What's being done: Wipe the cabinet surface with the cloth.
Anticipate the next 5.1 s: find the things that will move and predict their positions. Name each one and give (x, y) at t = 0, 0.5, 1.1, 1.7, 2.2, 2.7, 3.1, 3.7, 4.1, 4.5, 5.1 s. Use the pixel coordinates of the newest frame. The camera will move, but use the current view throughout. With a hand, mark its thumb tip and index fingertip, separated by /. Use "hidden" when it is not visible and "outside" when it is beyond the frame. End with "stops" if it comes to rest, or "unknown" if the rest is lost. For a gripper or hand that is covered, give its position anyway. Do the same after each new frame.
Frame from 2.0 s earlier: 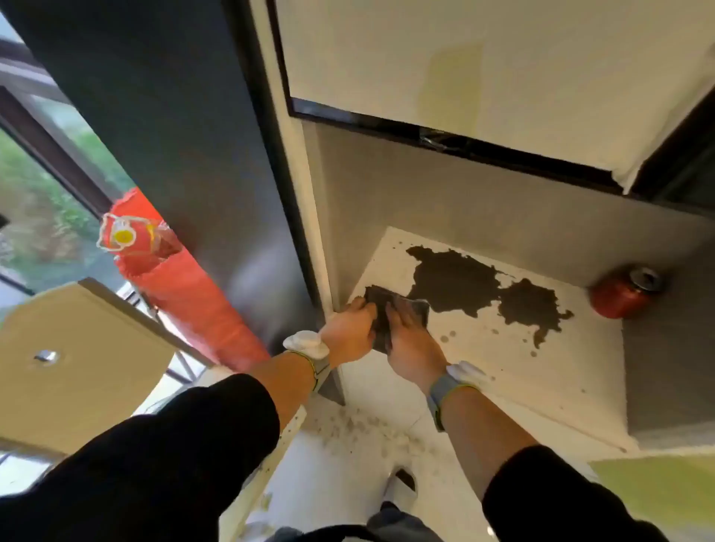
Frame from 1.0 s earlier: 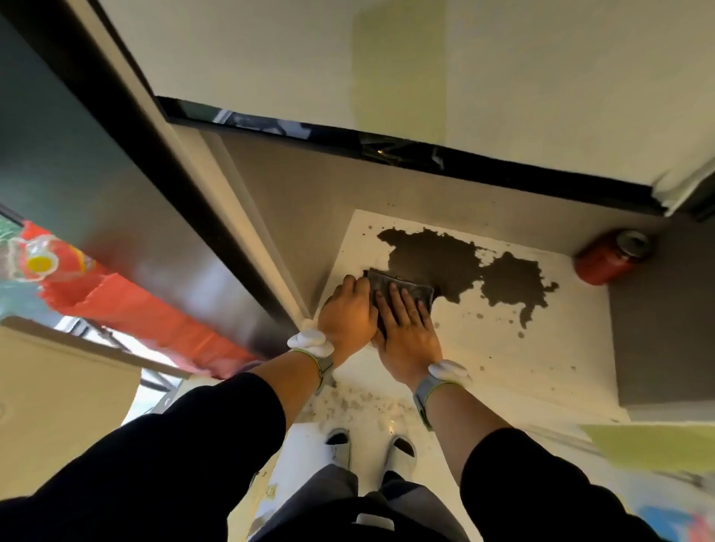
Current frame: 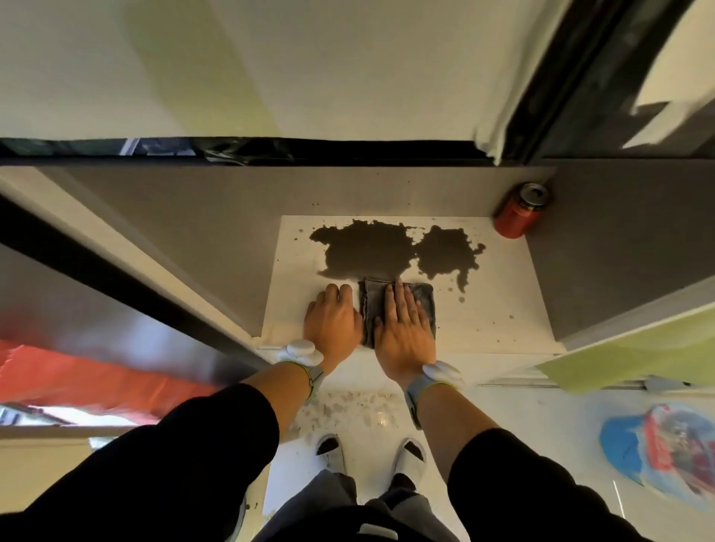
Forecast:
dark gray cloth: (397, 311) (455, 325) (513, 325) (491, 287) (484, 278) (481, 270) (475, 260) (462, 240) (445, 238) (449, 245) (465, 282)
left hand: (349, 312)/(343, 306) (405, 318)/(387, 313) (413, 313)/(393, 312) (419, 306)/(397, 293) (419, 305)/(399, 286) (420, 304)/(397, 285) (419, 304)/(396, 286) (419, 303)/(395, 285) (418, 303)/(393, 287) stops
right hand: (381, 315)/(394, 286) (443, 329)/(451, 298) (498, 330)/(514, 301) (477, 292)/(488, 264) (468, 285)/(476, 257) (459, 281)/(481, 248) (458, 270)/(472, 239) (447, 253)/(455, 221) (444, 264)/(428, 222) (444, 272)/(433, 234) (462, 301)/(452, 267)

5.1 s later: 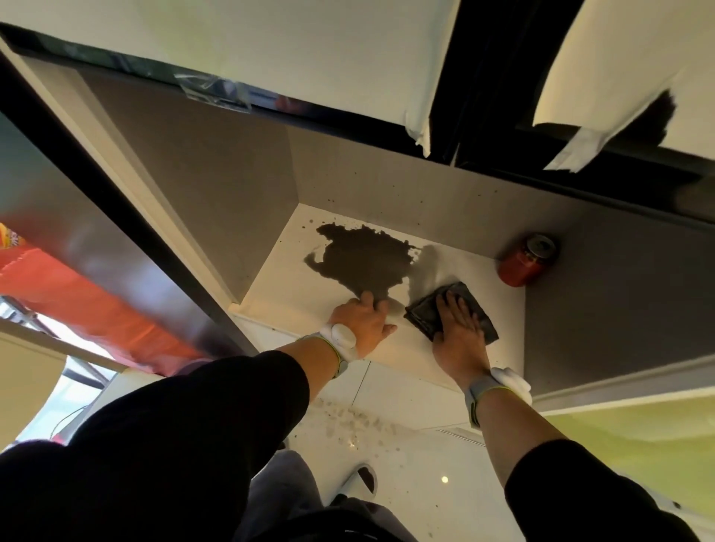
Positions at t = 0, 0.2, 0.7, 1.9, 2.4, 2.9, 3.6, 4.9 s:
dark gray cloth: (450, 314) (442, 318) (401, 323) (327, 272) (312, 253) (307, 242) (327, 274) (420, 320)
left hand: (393, 323)/(377, 302) (380, 321)/(372, 306) (318, 296)/(298, 299) (288, 299)/(291, 301) (289, 288)/(289, 286) (287, 304)/(292, 306) (297, 289)/(295, 286) (334, 299)/(317, 297)
right hand: (441, 331)/(442, 295) (427, 332)/(434, 298) (382, 332)/(399, 301) (305, 290)/(304, 262) (296, 269)/(297, 242) (293, 256)/(300, 231) (309, 286)/(318, 259) (399, 322)/(426, 301)

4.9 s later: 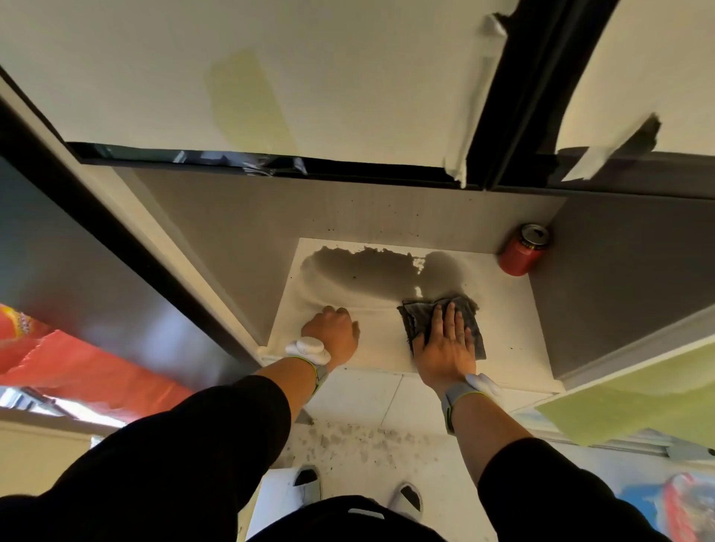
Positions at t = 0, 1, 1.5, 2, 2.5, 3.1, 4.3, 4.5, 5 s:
dark gray cloth: (441, 325) (461, 313) (459, 296) (448, 276) (433, 274) (431, 312) (407, 270) (408, 273) (415, 297)
left hand: (356, 321)/(339, 324) (400, 340)/(358, 333) (403, 338)/(361, 333) (399, 338)/(360, 332) (399, 340)/(363, 330) (411, 341)/(366, 334) (400, 340)/(360, 329) (400, 340)/(363, 331) (403, 337)/(368, 329)
right hand: (422, 331)/(443, 306) (446, 315)/(460, 290) (440, 300)/(456, 275) (435, 280)/(436, 256) (424, 288)/(417, 263) (421, 331)/(414, 299) (393, 279)/(393, 256) (393, 282)/(393, 258) (399, 308)/(400, 282)

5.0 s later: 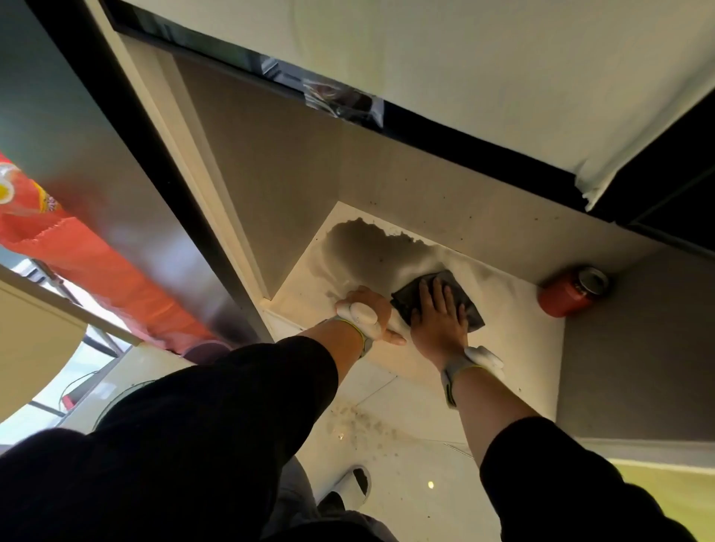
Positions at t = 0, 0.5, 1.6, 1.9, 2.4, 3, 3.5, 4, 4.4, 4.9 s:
dark gray cloth: (437, 302) (389, 301) (390, 258) (389, 253) (364, 277) (340, 251) (349, 260) (380, 293) (404, 321) (413, 334)
left hand: (412, 339)/(378, 318) (338, 295)/(330, 286) (341, 321)/(324, 296) (351, 326)/(326, 289) (348, 317)/(316, 297) (345, 319)/(306, 284) (343, 316)/(308, 281) (348, 322)/(310, 306) stops
right hand: (417, 307)/(426, 281) (362, 309)/(375, 280) (372, 262)/(386, 239) (374, 258)/(386, 235) (339, 292)/(343, 262) (318, 261)/(322, 234) (329, 268)/(335, 242) (357, 297)/(374, 273) (389, 319)/(403, 294) (394, 332)/(428, 317)

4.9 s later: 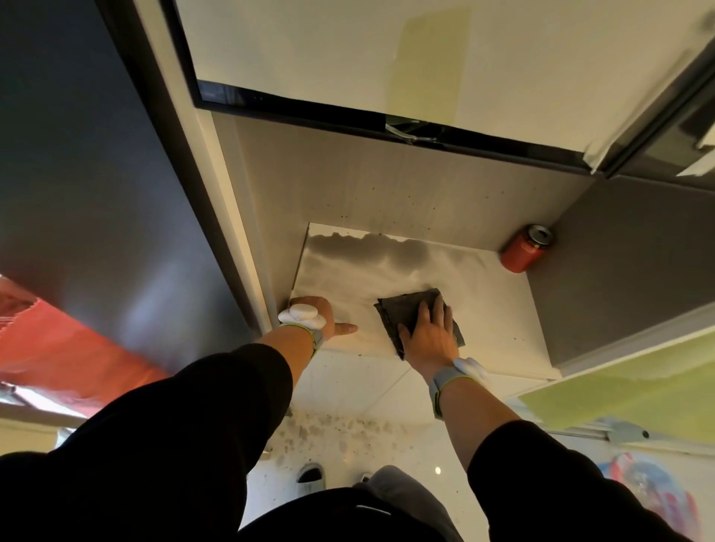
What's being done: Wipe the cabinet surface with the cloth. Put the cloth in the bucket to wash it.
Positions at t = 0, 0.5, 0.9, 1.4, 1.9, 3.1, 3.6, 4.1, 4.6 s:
dark gray cloth: (418, 321) (416, 325) (381, 335) (242, 468) outside outside outside (156, 541) (154, 531)
left hand: (358, 328)/(317, 327) (351, 327)/(306, 318) (308, 374)/(300, 390) (188, 489)/(205, 495) outside (132, 541)/outside outside outside/(157, 522) (146, 522)/(149, 535)
right hand: (403, 324)/(425, 303) (410, 367)/(409, 313) (372, 357)/(364, 333) (238, 434)/(227, 449) (123, 512)/(125, 513) (158, 506)/(149, 541) outside outside/(170, 535) outside/(157, 540)

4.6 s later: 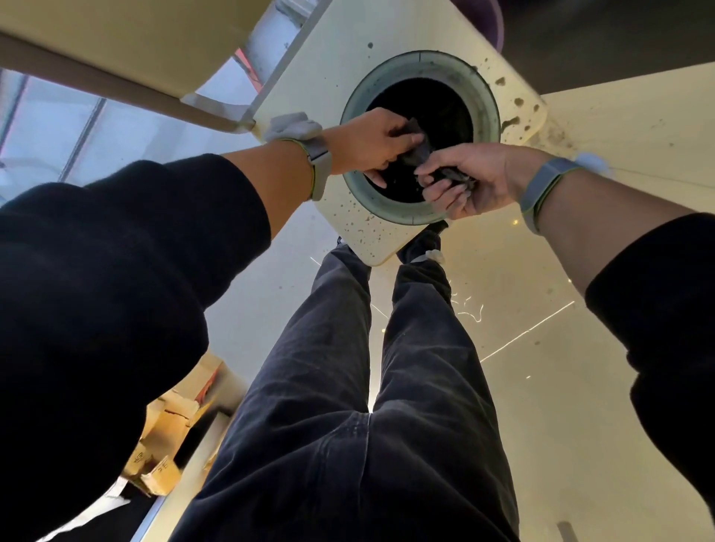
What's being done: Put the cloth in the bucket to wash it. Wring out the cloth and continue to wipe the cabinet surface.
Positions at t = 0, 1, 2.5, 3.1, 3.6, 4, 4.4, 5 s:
dark gray cloth: (426, 160) (414, 160) (426, 163) (427, 168) (423, 153) (449, 152) (538, 195) outside
left hand: (418, 140)/(408, 155) (418, 138)/(397, 163) (430, 153)/(411, 147) (409, 193)/(406, 174) (419, 178)/(408, 172) (422, 136)/(427, 135) (495, 193)/(533, 163) outside
right hand: (416, 173)/(434, 178) (419, 170)/(418, 163) (413, 173)/(436, 174) (439, 172)/(449, 181) (429, 167)/(439, 157) (438, 183)/(463, 154) (590, 194)/(570, 195) outside

